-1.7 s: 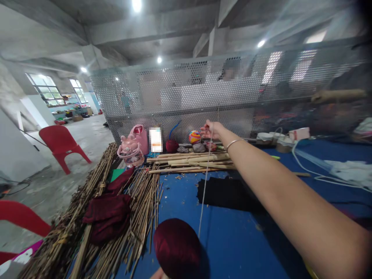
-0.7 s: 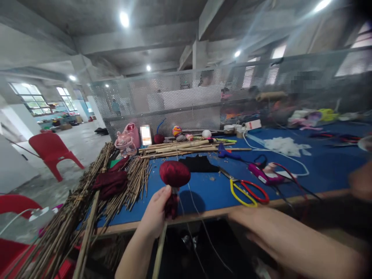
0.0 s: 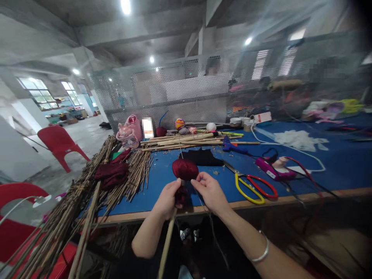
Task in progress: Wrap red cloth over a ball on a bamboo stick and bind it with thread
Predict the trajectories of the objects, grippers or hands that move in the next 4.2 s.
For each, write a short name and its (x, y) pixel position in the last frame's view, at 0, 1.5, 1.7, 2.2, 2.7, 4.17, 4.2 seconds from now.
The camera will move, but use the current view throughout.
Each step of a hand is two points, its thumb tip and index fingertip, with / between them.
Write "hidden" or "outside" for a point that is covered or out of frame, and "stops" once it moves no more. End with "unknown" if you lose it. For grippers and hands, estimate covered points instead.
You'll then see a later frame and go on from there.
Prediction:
white thread: (202, 202) (196, 212) (196, 212) (194, 208) (184, 184) stops
left hand: (182, 178)/(184, 188) (175, 174)/(180, 182) stops
right hand: (190, 180)/(197, 184) (183, 176)/(186, 157) (184, 174)/(185, 157) (185, 175)/(185, 157) (183, 182)/(179, 180) (185, 179)/(183, 178) (186, 178)/(184, 177)

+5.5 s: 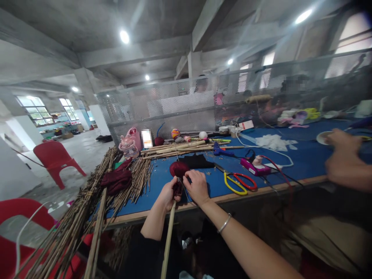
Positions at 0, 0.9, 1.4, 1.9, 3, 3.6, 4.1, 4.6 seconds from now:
red cloth-covered ball on bamboo stick: (179, 170) (178, 170) (179, 170) (179, 170) (179, 171) (179, 173) (180, 174) (196, 189)
white thread: (183, 184) (180, 183) (182, 184) (183, 184) (186, 196) (186, 192) (187, 185) hidden
left hand: (177, 176)/(180, 184) (174, 176)/(180, 183) (176, 176)/(180, 183) (176, 176)/(180, 184) (177, 175)/(181, 183) (178, 176)/(181, 185) (178, 181)/(181, 189) (189, 201)/(195, 208)
right hand: (185, 176)/(185, 178) (183, 181)/(179, 179) (183, 180)/(179, 179) (184, 181)/(181, 181) (184, 177)/(183, 162) (188, 175)/(192, 168) (190, 184)/(201, 193) unknown

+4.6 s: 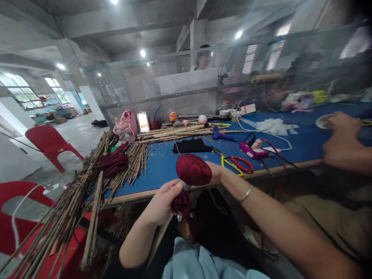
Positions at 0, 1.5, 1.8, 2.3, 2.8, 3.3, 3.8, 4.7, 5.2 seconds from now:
red cloth-covered ball on bamboo stick: (192, 171) (189, 156) (187, 156) (177, 155) (185, 158) (188, 161) (192, 154) (179, 156) (185, 154)
white thread: hidden (185, 169) (183, 169) (182, 175) (182, 178) (187, 179) (187, 170) (177, 170) (181, 165)
left hand: (185, 183)/(190, 189) (159, 163)/(163, 159) (193, 183)/(179, 167) (173, 175)/(173, 181) (179, 178)/(182, 179) (180, 185)/(179, 197) (172, 176)/(178, 174) (173, 175)/(172, 179) (162, 160)/(163, 159)

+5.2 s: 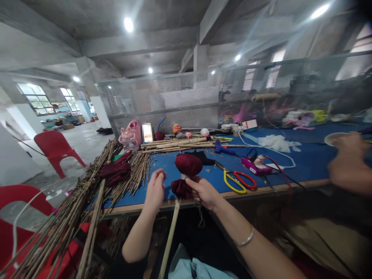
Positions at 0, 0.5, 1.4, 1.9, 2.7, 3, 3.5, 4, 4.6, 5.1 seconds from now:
red cloth-covered ball on bamboo stick: (188, 166) (191, 164) (187, 167) (190, 168) (184, 169) (186, 169) (192, 175) (187, 173) (181, 167) (188, 170)
white thread: (184, 177) (188, 176) (186, 185) (198, 213) (183, 187) (183, 187) (187, 190) (184, 188) (181, 186) (185, 189)
left hand: (165, 171)/(166, 170) (186, 182)/(187, 176) (183, 194)/(179, 209) (181, 178)/(188, 178) (188, 193)/(181, 195) (187, 201)/(181, 199) (184, 201)/(188, 208) (186, 190)/(185, 181) (172, 190)/(174, 200) (180, 195)/(181, 215)
right hand: (185, 179)/(189, 186) (186, 177)/(185, 181) (189, 189)/(180, 183) (185, 188)/(182, 183) (185, 189)/(189, 195) (188, 191)/(193, 195) (191, 196)/(185, 196) (180, 191)/(180, 192) (186, 190)/(185, 192) (188, 195)/(181, 190)

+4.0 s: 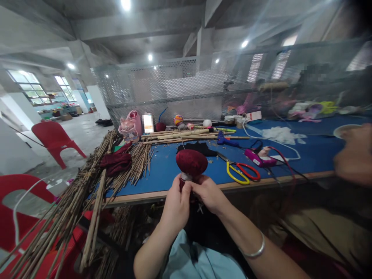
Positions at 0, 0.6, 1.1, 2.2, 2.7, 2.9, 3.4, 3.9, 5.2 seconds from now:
red cloth-covered ball on bamboo stick: (191, 164) (185, 157) (193, 160) (204, 152) (206, 149) (206, 152) (189, 163) (180, 161) (193, 164)
white thread: (187, 178) (184, 177) (189, 180) (198, 164) (200, 161) (200, 165) (186, 178) (184, 183) (190, 180)
left hand: (190, 181)/(188, 171) (176, 180)/(177, 190) (183, 185)/(184, 205) (191, 198)/(186, 187) (160, 186)/(163, 187) (159, 193)/(163, 189) (190, 181)/(185, 171) (180, 187)/(180, 192) (196, 191)/(183, 172)
right hand: (184, 181)/(183, 183) (190, 181)/(189, 182) (192, 186)/(184, 180) (197, 168)/(202, 174) (199, 164)/(206, 172) (199, 168)/(204, 175) (184, 182)/(178, 179) (191, 182)/(194, 186) (186, 183)/(181, 179)

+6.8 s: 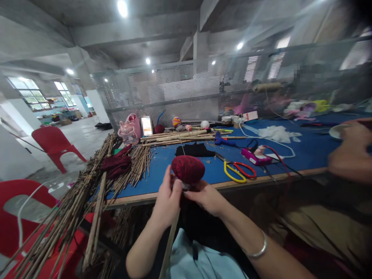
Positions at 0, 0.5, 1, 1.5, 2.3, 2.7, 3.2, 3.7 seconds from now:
red cloth-covered ball on bamboo stick: (188, 170) (188, 168) (186, 167) (192, 172) (182, 162) (201, 170) stops
white thread: (186, 187) (185, 187) (184, 189) (188, 189) (183, 185) (193, 191) stops
left hand: (179, 179)/(177, 169) (182, 191)/(181, 188) (179, 188)/(179, 194) (177, 187)/(186, 193) (177, 191)/(180, 193) (188, 200)/(185, 213) (198, 212)/(193, 207) (191, 203)/(187, 202)
right hand: (183, 194)/(179, 187) (185, 192)/(182, 187) (190, 192)/(194, 195) (190, 198)/(187, 194) (195, 188)/(197, 192) (193, 196)/(190, 196) (191, 195)/(187, 194) (193, 194)/(191, 196)

